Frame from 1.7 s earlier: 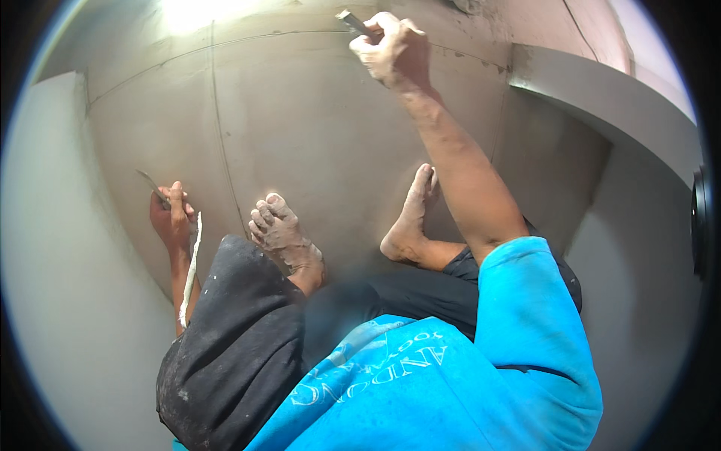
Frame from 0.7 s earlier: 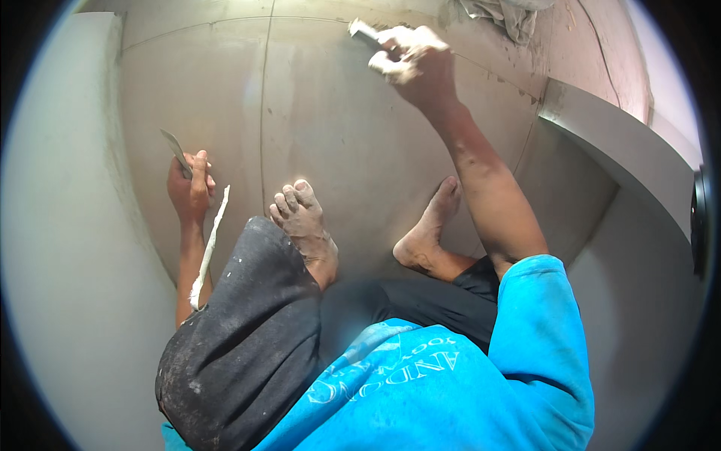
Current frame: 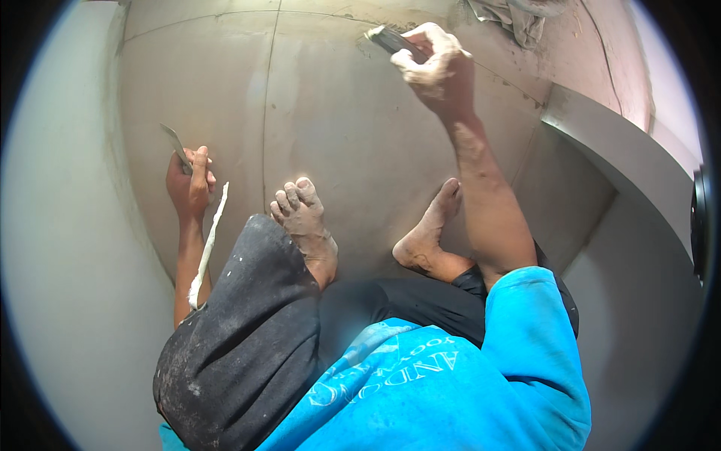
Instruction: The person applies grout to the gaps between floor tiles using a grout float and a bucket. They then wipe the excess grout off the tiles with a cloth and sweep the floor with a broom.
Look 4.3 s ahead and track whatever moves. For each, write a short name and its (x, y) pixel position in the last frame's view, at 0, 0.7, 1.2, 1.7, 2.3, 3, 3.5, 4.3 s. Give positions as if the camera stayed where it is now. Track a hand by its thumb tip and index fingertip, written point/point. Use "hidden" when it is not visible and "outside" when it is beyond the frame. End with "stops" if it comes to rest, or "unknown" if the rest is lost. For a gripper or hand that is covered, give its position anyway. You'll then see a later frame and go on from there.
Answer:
dark rubber grout float: (391, 41) (395, 55) (330, 19) (404, 25) (381, 23) (361, 26) (354, 30) (355, 104)
metal putty knife: (178, 150) (177, 150) (177, 148) (176, 149) (176, 148) (177, 149) (177, 150) (291, 71)
left hand: (203, 148)/(198, 162) (201, 147)/(199, 162) (203, 148)/(197, 161) (201, 147)/(197, 163) (202, 147)/(197, 162) (201, 148)/(197, 163) (202, 150)/(198, 163) (276, 118)/(278, 94)
right hand: (403, 52)/(411, 37) (416, 59)/(414, 42) (359, 19)/(340, 8) (420, 27)/(408, 7) (402, 29)/(396, 18) (385, 22)/(376, 9) (387, 28)/(388, 21) (308, 119)/(312, 95)

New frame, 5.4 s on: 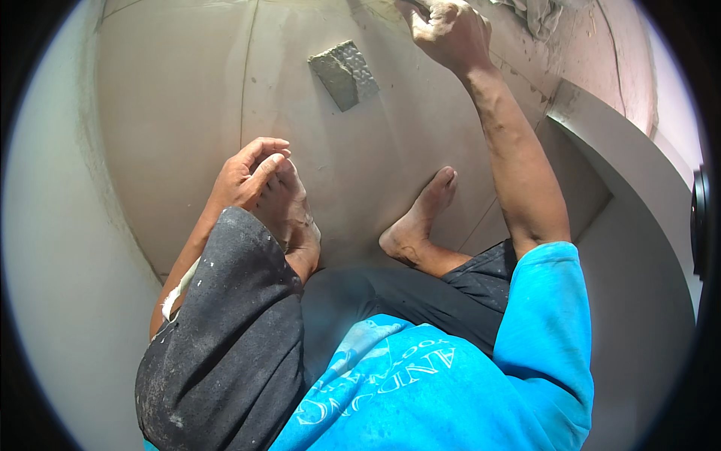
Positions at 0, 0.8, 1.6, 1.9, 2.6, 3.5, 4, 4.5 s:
dark rubber grout float: (344, 74) (344, 74) (349, 98) (414, 24) outside (432, 15) (451, 32) (469, 18)
metal putty knife: (415, 5) outside (228, 87) (177, 93) (153, 94) stops
left hand: (279, 158)/(285, 149) (262, 131)/(273, 119) (236, 118)/(227, 114) (188, 116)/(186, 114) (164, 113)/(165, 107) stops
right hand: (415, 3)/outside (415, 1)/outside (379, 101)/(363, 53) (421, 38)/(427, 27) outside outside (478, 44)/(457, 26) (460, 28)/(465, 23)

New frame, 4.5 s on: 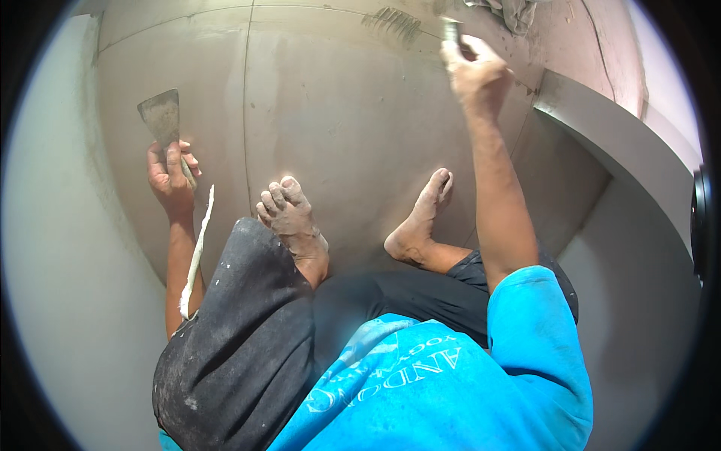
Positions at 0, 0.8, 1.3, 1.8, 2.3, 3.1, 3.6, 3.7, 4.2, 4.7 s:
dark rubber grout float: (453, 36) (295, 6) (275, 21) (430, 23) (387, 10) (434, 32) (533, 95) (535, 95) (536, 86) (531, 98)
left hand: (173, 146)/(174, 140) (175, 146)/(175, 140) (175, 147)/(176, 143) (175, 148)/(176, 143) (175, 148)/(175, 144) (174, 151)/(175, 145) (169, 152)/(171, 147) (168, 152)/(171, 148) (164, 153)/(167, 153) (162, 156)/(165, 156)
right hand: (445, 46)/(450, 40) (295, 39)/(303, 42) outside/(300, 9) (441, 40)/(436, 21) (371, 17)/(383, 13) (456, 47)/(437, 37) (536, 95)/(540, 91) (535, 98)/(540, 96) (531, 96)/(539, 93) (530, 95)/(531, 96)

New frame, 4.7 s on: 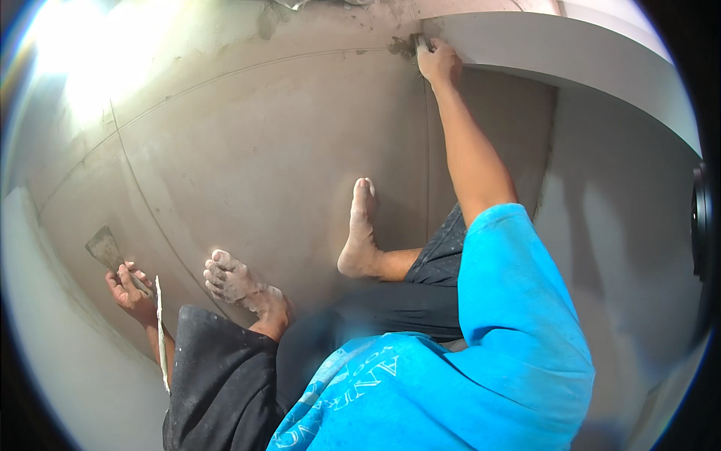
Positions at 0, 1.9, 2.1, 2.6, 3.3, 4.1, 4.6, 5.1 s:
dark rubber grout float: (422, 44) (400, 45) (373, 44) (358, 49) (348, 51) (310, 34) (290, 43) (203, 73)
right hand: (421, 42)/(425, 43) (404, 48)/(411, 43) (387, 62)/(382, 46) (366, 55)/(369, 45) (347, 53)/(357, 53) (308, 62)/(312, 53) (293, 58)/(302, 45) (216, 96)/(216, 89)

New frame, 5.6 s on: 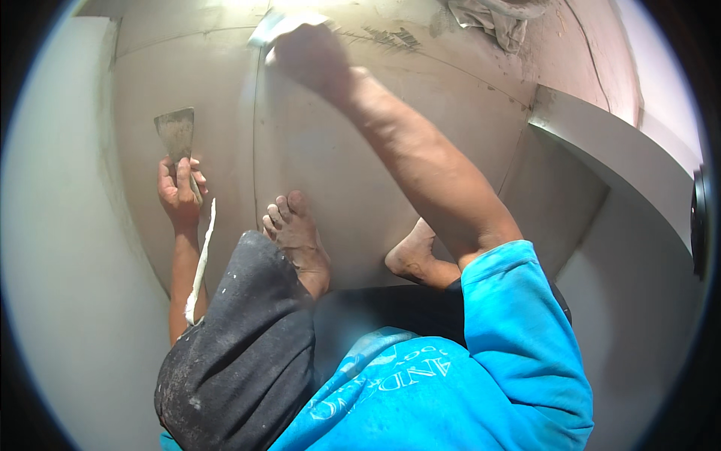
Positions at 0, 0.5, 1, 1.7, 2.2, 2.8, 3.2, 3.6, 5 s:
dark rubber grout float: (270, 29) (306, 39) (511, 95) (351, 16) (307, 39) (357, 5) (317, 44) outside hidden
metal putty knife: (177, 141) (176, 140) (171, 141) (231, 93) (258, 85) (271, 80) (269, 56) outside hidden
left hand: (185, 160)/(186, 157) (183, 159)/(183, 154) (181, 161)/(181, 160) (221, 124)/(226, 118) (237, 115)/(245, 124) (251, 107)/(260, 108) (237, 93)/(256, 96) (321, 6)/(317, 8) outside
right hand: (278, 55)/(286, 51) (327, 28)/(316, 35) (529, 104)/(521, 91) (382, 31)/(387, 11) (350, 64)/(339, 40) (389, 36)/(392, 6) (325, 79)/(324, 39) (398, 47)/outside unknown

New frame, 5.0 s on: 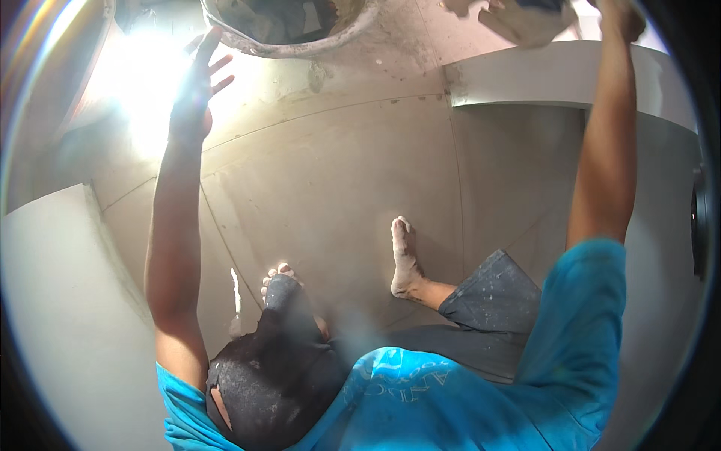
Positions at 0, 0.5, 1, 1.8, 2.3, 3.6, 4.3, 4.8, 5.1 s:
off-white wiping cloth: hidden (509, 160) (353, 182) (209, 206) (298, 188) (356, 143) (280, 215) (282, 220) (284, 219)
left hand: (210, 56)/(210, 33) (391, 191)/(383, 134) (270, 201)/(260, 177) (160, 248)/(150, 243) (152, 250)/(144, 247) (142, 263)/(137, 260) (179, 252)/(164, 241) (206, 258)/(193, 246) (208, 258)/(195, 245)

